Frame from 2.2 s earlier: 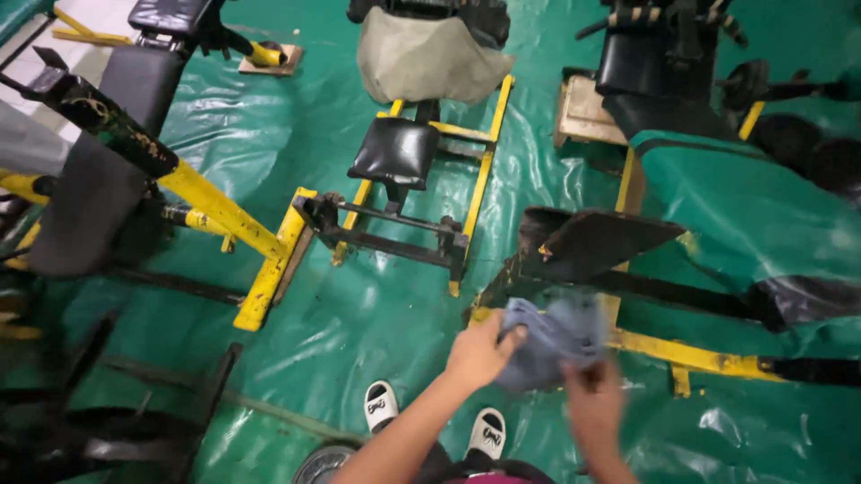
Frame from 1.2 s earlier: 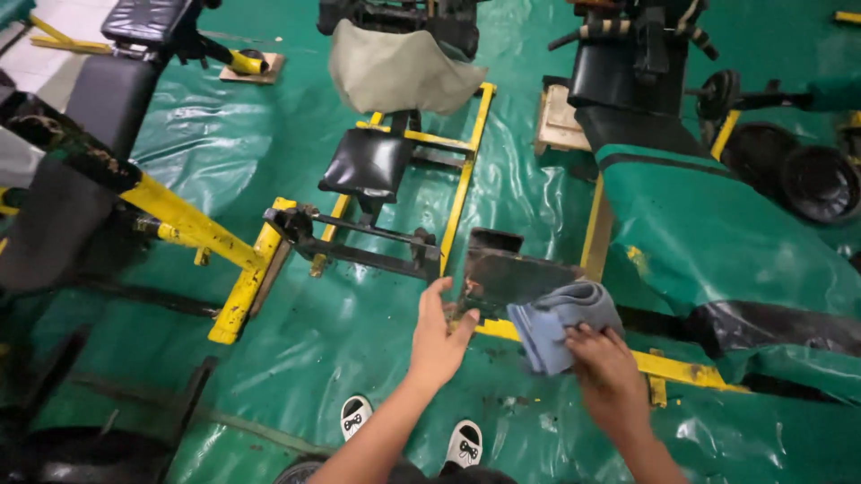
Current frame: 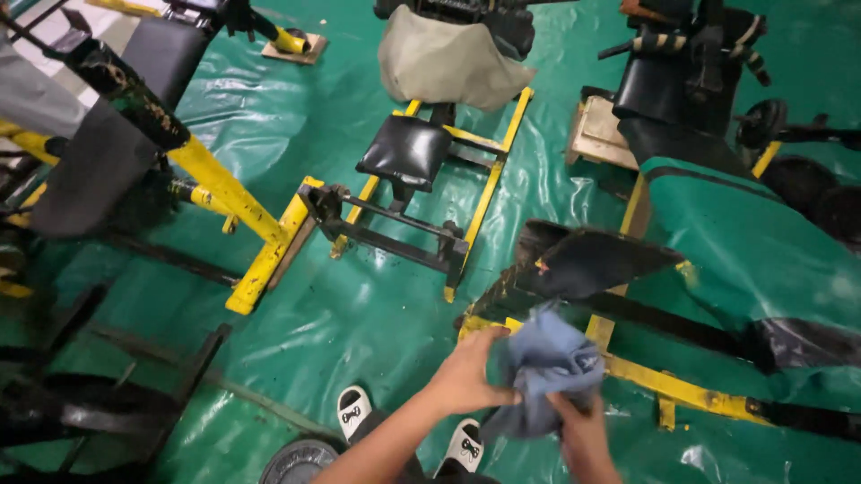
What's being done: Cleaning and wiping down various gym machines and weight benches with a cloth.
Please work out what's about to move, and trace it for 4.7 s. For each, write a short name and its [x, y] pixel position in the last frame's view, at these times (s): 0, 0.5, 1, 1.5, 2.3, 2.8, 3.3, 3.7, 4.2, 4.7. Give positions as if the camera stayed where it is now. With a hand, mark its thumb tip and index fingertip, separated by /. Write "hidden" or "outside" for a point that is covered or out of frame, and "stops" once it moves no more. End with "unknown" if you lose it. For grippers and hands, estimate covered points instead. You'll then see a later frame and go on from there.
blue-grey cleaning cloth: [548, 371] [447, 339] [368, 259] [340, 251] [336, 217] [313, 233] [310, 255] [345, 224] [399, 279] [578, 399]
left hand: [513, 392]/[502, 333] [435, 303]/[447, 296] [320, 219]/[335, 205] [293, 253]/[313, 198] [251, 240]/[273, 205] [237, 210]/[251, 175] [216, 239]/[240, 225] [251, 218]/[270, 154] [369, 280]/[370, 249] [433, 326]/[448, 302]
right hand: [555, 397]/[563, 373] [511, 314]/[476, 311] [427, 274]/[431, 260] [375, 294]/[400, 230] [401, 267]/[410, 231] [389, 238]/[372, 215] [421, 280]/[387, 261] [416, 234]/[429, 185] [427, 281]/[422, 275] [566, 401]/[580, 391]

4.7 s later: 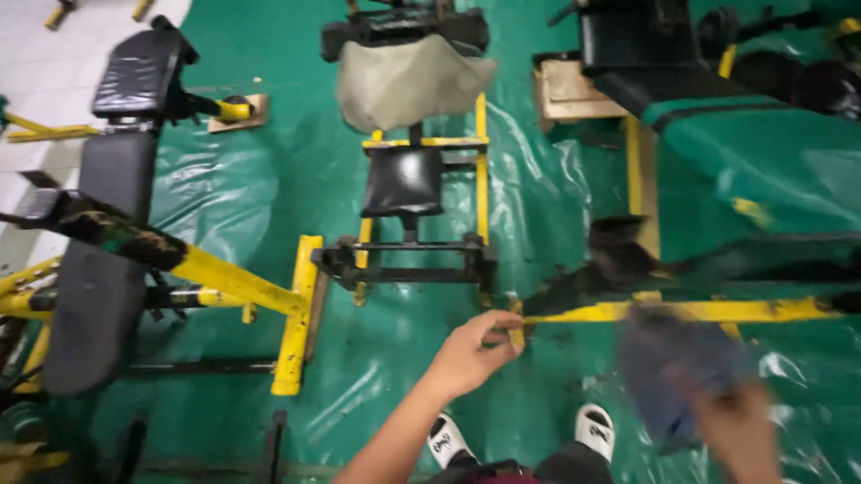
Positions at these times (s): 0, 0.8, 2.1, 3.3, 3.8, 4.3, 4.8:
blue-grey cleaning cloth: [679, 368] [671, 271] [590, 252] [669, 221] [634, 215] [601, 217] [596, 225]
left hand: [522, 354]/[521, 323] [619, 300]/[606, 283] [647, 282]/[549, 233] [567, 288]/[523, 230] [676, 237]/[590, 200] [681, 244]/[600, 214] [678, 243]/[591, 212]
right hand: [671, 376]/[676, 359] [675, 311]/[654, 272] [630, 265]/[605, 229] [692, 238]/[661, 199] [636, 245]/[638, 185] [615, 243]/[581, 221] [627, 258]/[616, 219]

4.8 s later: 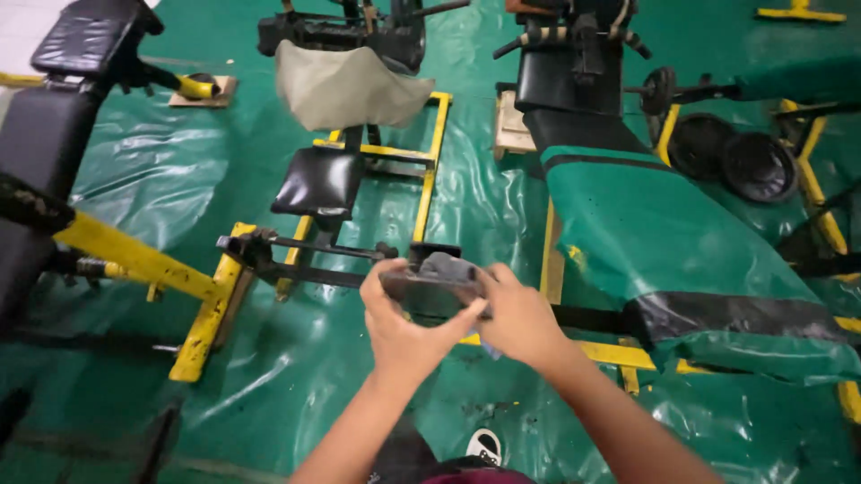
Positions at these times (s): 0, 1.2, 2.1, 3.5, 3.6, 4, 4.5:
blue-grey cleaning cloth: [451, 273] [514, 343] [505, 316] [556, 327] [621, 306] [811, 340] [817, 363]
left hand: [481, 305]/[396, 261] [370, 319]/[392, 274] [416, 258]/[418, 248] [552, 337]/[568, 301] [611, 343]/[631, 305] [804, 389]/[844, 348] outside
right hand: [471, 311]/[473, 270] [485, 355]/[521, 335] [471, 331]/[523, 320] [552, 335]/[573, 313] [592, 351]/[599, 323] [790, 368]/[845, 373] [811, 382]/[829, 357]

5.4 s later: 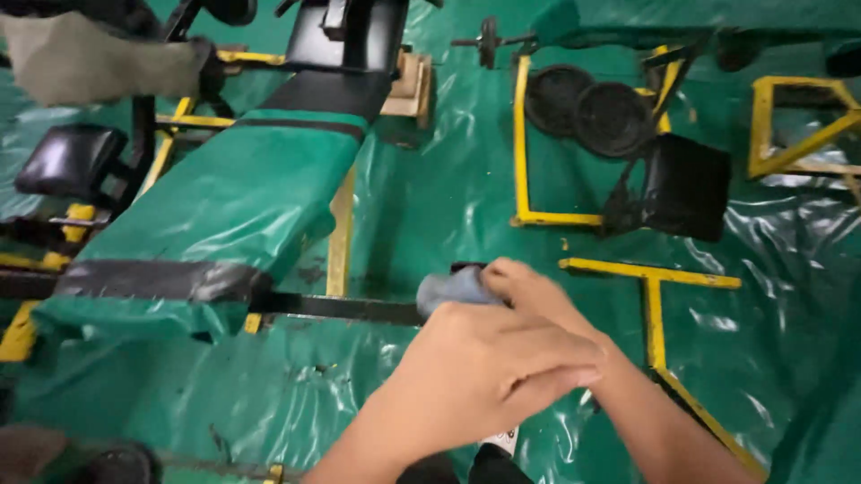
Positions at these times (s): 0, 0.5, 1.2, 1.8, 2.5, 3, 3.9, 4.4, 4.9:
blue-grey cleaning cloth: [457, 292] [482, 270] [497, 372] [366, 291] [271, 183] [235, 246] [217, 313] [309, 336] [185, 291]
left hand: [589, 378]/[587, 363] [435, 263]/[438, 248] [421, 280]/[401, 239] [162, 291]/[149, 271] [219, 224]/[200, 205] [181, 212]/[183, 196] [194, 216]/[228, 221] [26, 342]/[21, 273] [164, 283]/[151, 252]
right hand: [493, 313]/[486, 298] [512, 294]/[497, 254] [557, 384]/[519, 343] [390, 308]/[373, 270] [269, 201]/[281, 167] [247, 252]/[226, 217] [245, 334]/[234, 304] [305, 413]/[319, 354] [186, 296]/[223, 223]

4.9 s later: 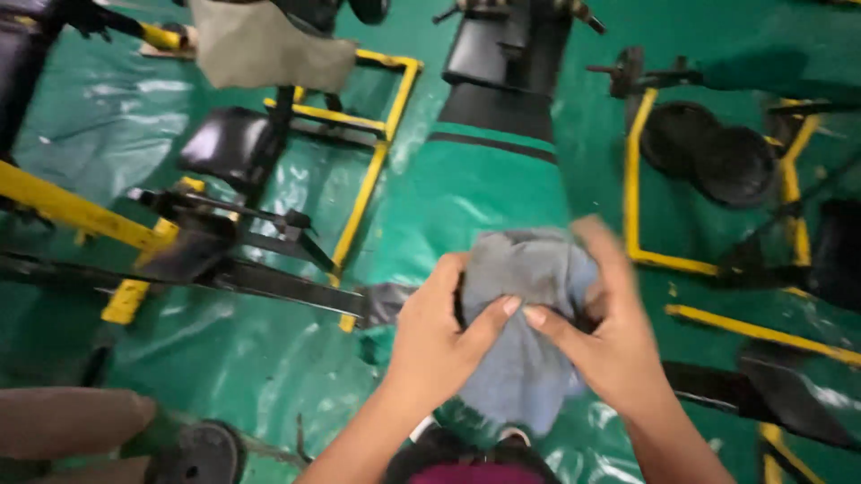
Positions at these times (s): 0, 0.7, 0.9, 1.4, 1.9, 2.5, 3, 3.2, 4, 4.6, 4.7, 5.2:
blue-grey cleaning cloth: [525, 316] [576, 349] [599, 325] [501, 388] [477, 321] [480, 298] [441, 305] [389, 368] [271, 292] [314, 281] [308, 300] [261, 394]
left hand: [515, 307]/[489, 270] [674, 404]/[663, 336] [652, 408]/[654, 357] [484, 398]/[474, 323] [317, 340]/[343, 287] [363, 358]/[388, 301] [352, 357]/[368, 298] [309, 376]/[324, 303] [155, 391]/[174, 371] [242, 310]/[264, 252] [267, 312]/[284, 261] [227, 383]/[260, 343]
right hand: [532, 322]/[555, 255] [590, 359]/[584, 309] [623, 381]/[597, 328] [500, 437]/[507, 329] [444, 356]/[479, 292] [472, 325]/[499, 272] [432, 327]/[463, 280] [367, 378]/[392, 307] [254, 346]/[278, 301] [295, 322]/[316, 274] [300, 327]/[300, 283] [282, 423]/[320, 366]

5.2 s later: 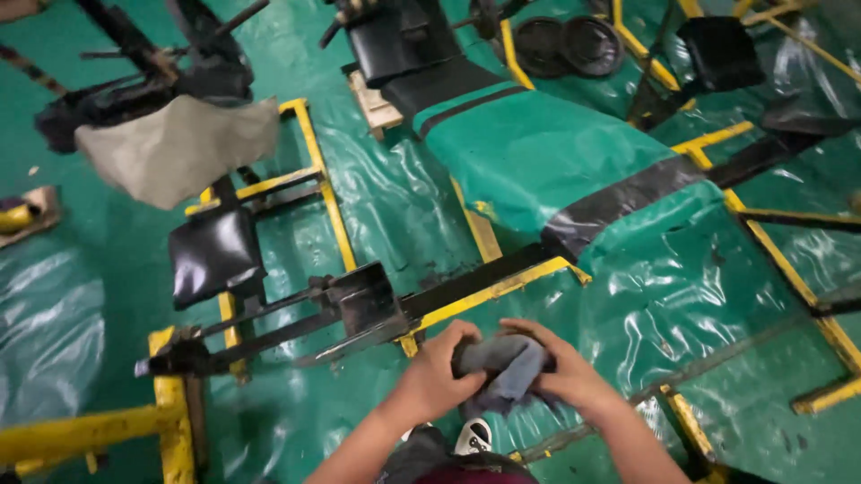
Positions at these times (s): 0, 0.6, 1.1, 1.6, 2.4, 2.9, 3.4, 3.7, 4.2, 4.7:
blue-grey cleaning cloth: [502, 370] [356, 269] [388, 289] [309, 285] [258, 259] [233, 246] [241, 232] [233, 234] [245, 226] [320, 257]
left hand: [482, 373]/[474, 328] [348, 324]/[345, 280] [359, 333]/[378, 307] [276, 298]/[292, 266] [222, 245]/[228, 249] [203, 211]/[231, 224] [236, 249]/[224, 225] [229, 239]/[218, 216] [242, 231]/[235, 210] [304, 281]/[301, 257]
right hand: [532, 380]/[511, 325] [442, 390]/[429, 375] [346, 360]/[342, 336] [307, 322]/[329, 268] [286, 248]/[298, 245] [256, 229]/[258, 212] [230, 234]/[237, 209] [231, 234]/[237, 210] [243, 227]/[247, 204] [324, 277]/[319, 261]

